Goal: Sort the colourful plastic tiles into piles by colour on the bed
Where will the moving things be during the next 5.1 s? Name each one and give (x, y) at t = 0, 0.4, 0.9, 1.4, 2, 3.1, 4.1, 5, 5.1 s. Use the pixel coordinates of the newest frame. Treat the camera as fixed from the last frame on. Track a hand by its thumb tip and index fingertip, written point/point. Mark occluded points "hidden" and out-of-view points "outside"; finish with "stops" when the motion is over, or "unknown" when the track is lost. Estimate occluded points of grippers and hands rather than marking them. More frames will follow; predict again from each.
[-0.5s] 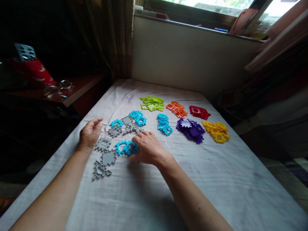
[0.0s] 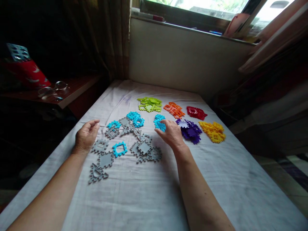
light blue square frame tile: (120, 150) (120, 150) (123, 148) (163, 125) (162, 127) hidden hidden hidden hidden
light blue toothed tile: (114, 125) (114, 125) (114, 125) (114, 125) (112, 126) (158, 118) stops
left hand: (98, 124)/(98, 121) (98, 124)/(98, 121) (99, 125)/(99, 121) (115, 139)/(117, 139) (89, 124)/(97, 129) (95, 125)/(100, 129) (97, 126)/(101, 127) (103, 127)/(105, 126) (103, 127)/(105, 126)
right hand: (155, 129)/(158, 124) (152, 128)/(153, 124) (125, 152)/(123, 142) (161, 127)/(162, 123) (111, 132)/(110, 123) (139, 126)/(139, 122) (138, 127)/(138, 123) (142, 126)/(140, 124) (142, 127)/(142, 125)

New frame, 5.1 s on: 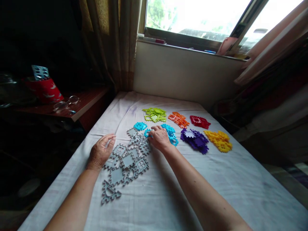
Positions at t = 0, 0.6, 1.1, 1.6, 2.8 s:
light blue solid toothed tile: (140, 126) (139, 126) (152, 126) (150, 127) (159, 130)
grey square lattice tile: (141, 166) (141, 166) (141, 166) (141, 166) (141, 172)
right hand: (150, 137)/(149, 135) (140, 129)/(140, 125) (158, 128)/(158, 125) (147, 130)/(149, 128) (125, 147)/(125, 143)

